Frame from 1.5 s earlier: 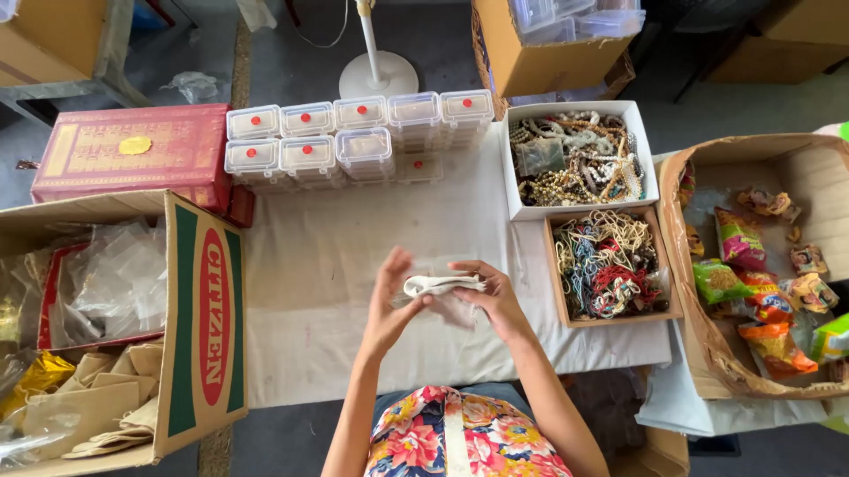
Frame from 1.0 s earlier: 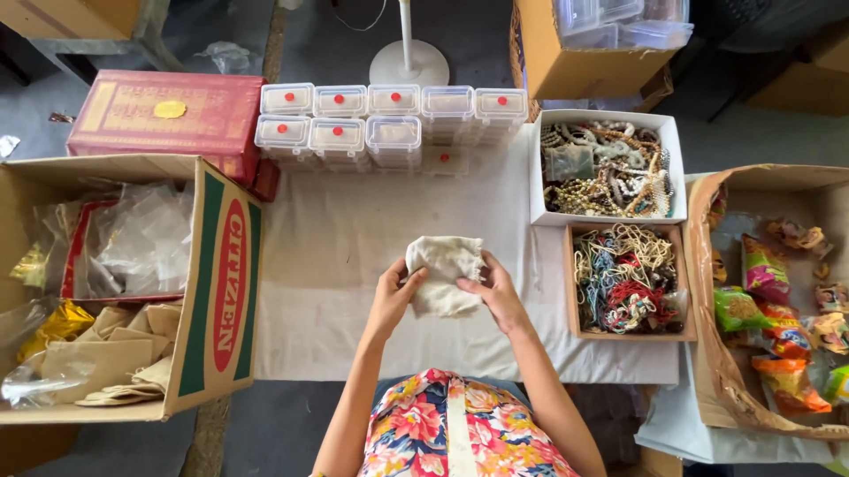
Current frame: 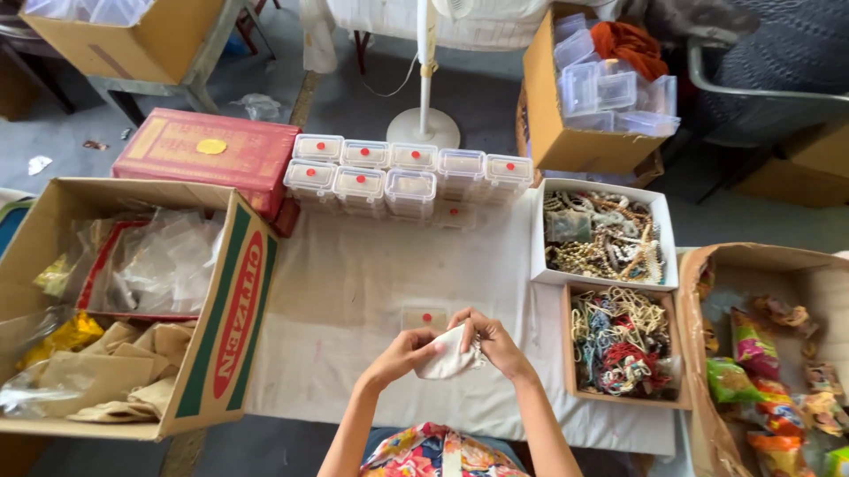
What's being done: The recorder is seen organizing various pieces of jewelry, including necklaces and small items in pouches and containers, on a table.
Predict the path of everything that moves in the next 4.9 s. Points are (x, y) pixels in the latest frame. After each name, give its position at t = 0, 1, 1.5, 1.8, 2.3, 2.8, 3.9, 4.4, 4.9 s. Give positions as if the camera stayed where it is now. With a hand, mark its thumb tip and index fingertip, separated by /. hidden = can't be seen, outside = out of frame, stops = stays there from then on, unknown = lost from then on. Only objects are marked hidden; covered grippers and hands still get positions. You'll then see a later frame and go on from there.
white wiping cloth: (447, 354) (442, 333) (426, 371) (399, 359) (394, 345) (407, 341) (431, 315) (440, 306) (452, 332)
left hand: (441, 346)/(444, 348) (449, 376)/(451, 346) (425, 355)/(430, 342) (392, 349)/(399, 338) (376, 352)/(381, 316) (392, 348)/(400, 318) (411, 345)/(406, 304) stops
right hand: (460, 343)/(466, 351) (456, 342)/(449, 331) (438, 365)/(430, 357) (406, 367)/(407, 347) (395, 348)/(397, 342) (415, 342)/(415, 339) (420, 334)/(436, 303) (428, 328)/(437, 299) (447, 332)/(465, 310)

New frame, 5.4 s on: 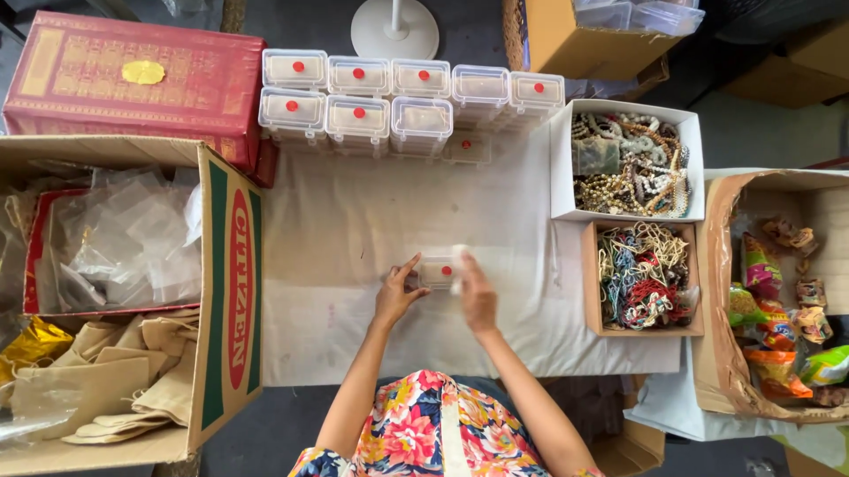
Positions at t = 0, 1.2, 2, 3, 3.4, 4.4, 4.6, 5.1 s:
white wiping cloth: (459, 265) (427, 269) (455, 259) (441, 270) (428, 267) (442, 272) (446, 266) (445, 265)
right hand: (462, 275)/(467, 252) (436, 298)/(421, 273) (463, 283)/(447, 260) (454, 298)/(435, 274) (438, 296)/(424, 266) (457, 298)/(435, 274) (453, 288)/(440, 262) (457, 293)/(439, 265)

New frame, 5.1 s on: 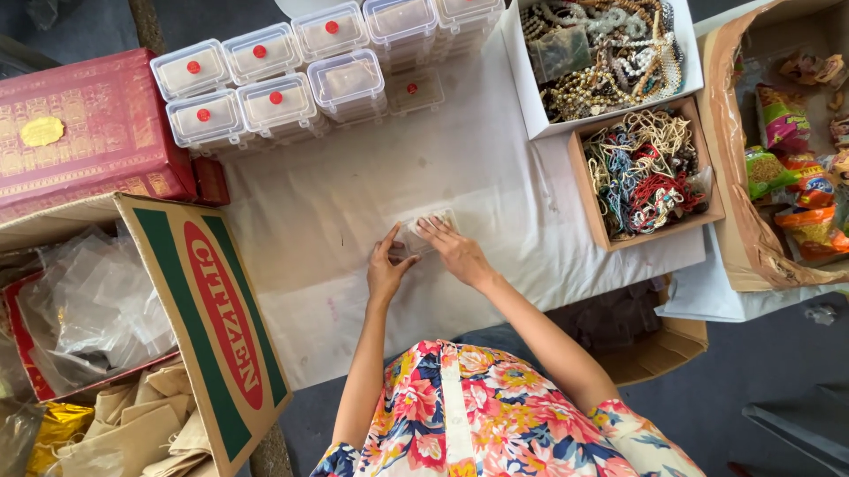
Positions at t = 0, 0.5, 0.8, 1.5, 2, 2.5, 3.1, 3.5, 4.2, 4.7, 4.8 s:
white wiping cloth: (424, 225) (437, 220) (407, 234) (503, 217) (501, 214) (496, 216) (498, 217) stops
small clear plastic box with red dot: (424, 233) (422, 236) (429, 232) (431, 235) (428, 235) (418, 122) (403, 97) stops
left hand: (421, 261)/(398, 224) (420, 261)/(397, 224) (414, 260)/(395, 228) (429, 265)/(385, 222) (445, 252)/(436, 204) (422, 136)/(427, 103) (488, 180)/(495, 149) (485, 195)/(483, 163) (417, 132)/(427, 96) (420, 114)/(422, 103) (419, 112)/(423, 102)
right hand: (445, 250)/(418, 228) (445, 245)/(425, 220) (421, 258)/(400, 233) (506, 238)/(503, 216) (497, 236)/(500, 214) stops

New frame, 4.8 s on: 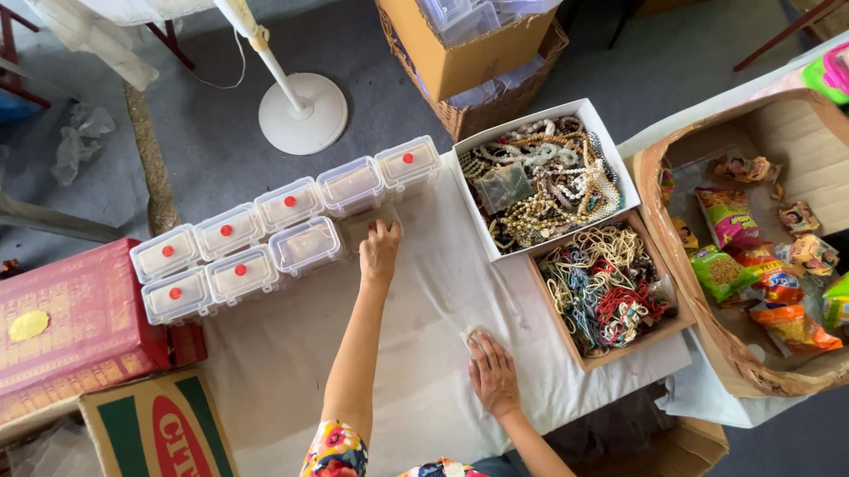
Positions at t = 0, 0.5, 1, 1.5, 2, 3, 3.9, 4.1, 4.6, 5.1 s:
white wiping cloth: (475, 337) (476, 338) (475, 345) (476, 349) (410, 402) (359, 393) (364, 393) (363, 395) (365, 393) (366, 387)
left hand: (387, 239)/(389, 232) (388, 241)/(395, 234) (389, 270)/(401, 239) (360, 440)/(353, 411) (367, 447)/(358, 432) (369, 393)/(363, 382) (373, 392)/(366, 390) (371, 393)/(365, 389) (372, 391)/(364, 388) (375, 385)/(368, 383)
right hand: (472, 362)/(473, 338) (470, 363)/(471, 339) (470, 371)/(472, 347) (473, 370)/(468, 346) (419, 424)/(406, 411) (516, 385)/(515, 372) (574, 265)/(585, 257) (567, 301)/(576, 290) (599, 254)/(605, 244) (607, 256)/(607, 243)

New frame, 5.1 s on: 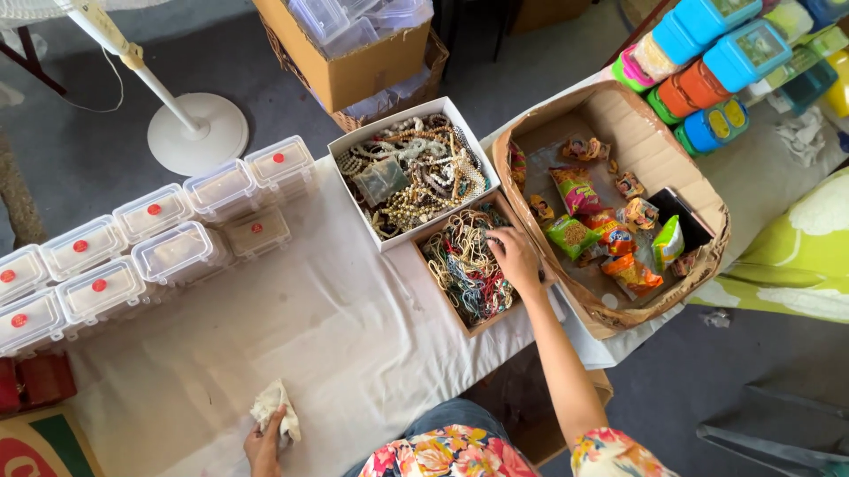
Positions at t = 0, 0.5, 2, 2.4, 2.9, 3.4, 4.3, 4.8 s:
white wiping cloth: (275, 409) (279, 410) (276, 411) (276, 409) (275, 412) (289, 416) (383, 391) (404, 389)
dark and silver beaded necklace: hidden hidden (504, 243) (476, 248) (336, 350) (183, 447) (282, 371) (284, 371)
left hand: (283, 405)/(279, 406) (286, 406)/(283, 407) (282, 407)/(277, 405) (283, 407)/(277, 405) (282, 410)/(282, 409) (294, 416)/(293, 410) (270, 394)/(260, 388) (224, 413)/(224, 413)
right hand: (482, 244)/(483, 232) (481, 263)/(475, 258) (514, 232)/(516, 226) (495, 244)/(499, 220) (367, 331)/(354, 310) (235, 412)/(221, 407) (383, 378)/(373, 378) (402, 378)/(401, 387)

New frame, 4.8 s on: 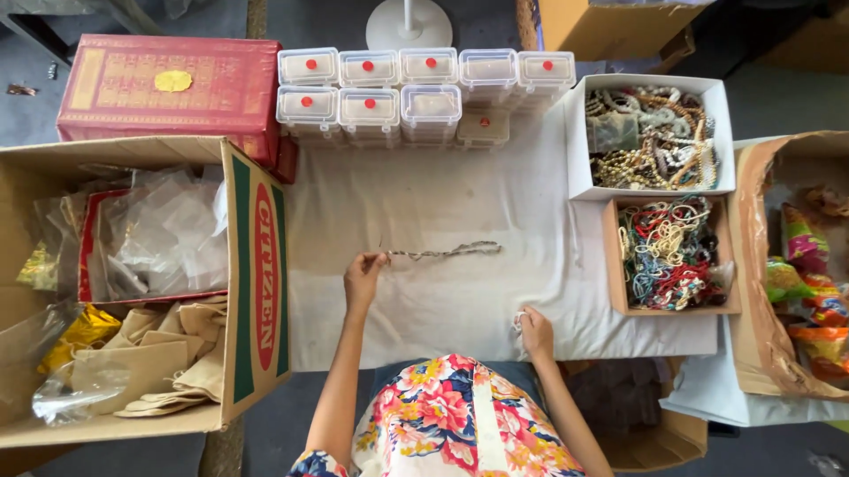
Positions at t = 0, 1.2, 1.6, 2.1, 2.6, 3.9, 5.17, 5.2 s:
white wiping cloth: (520, 323) (515, 318) (438, 290) (472, 292) (505, 294) (572, 250) (524, 281) (519, 271)
dark and silver beaded necklace: (442, 250) (395, 268) (375, 278) (417, 287) (431, 279) (489, 249) (460, 275) (459, 276)
left hand: (385, 257)/(382, 258) (392, 284)/(395, 279) (325, 290)/(323, 286) (348, 293)/(343, 286) (365, 264)/(364, 266) (409, 285)/(415, 280) (388, 293)/(382, 283) (388, 293)/(383, 282)
right hand: (524, 313)/(517, 321) (517, 296)/(513, 310) (436, 301)/(428, 289) (494, 299)/(492, 292) (493, 295)/(496, 288) (566, 209)/(566, 199) (523, 289)/(523, 272) (521, 283)/(525, 265)

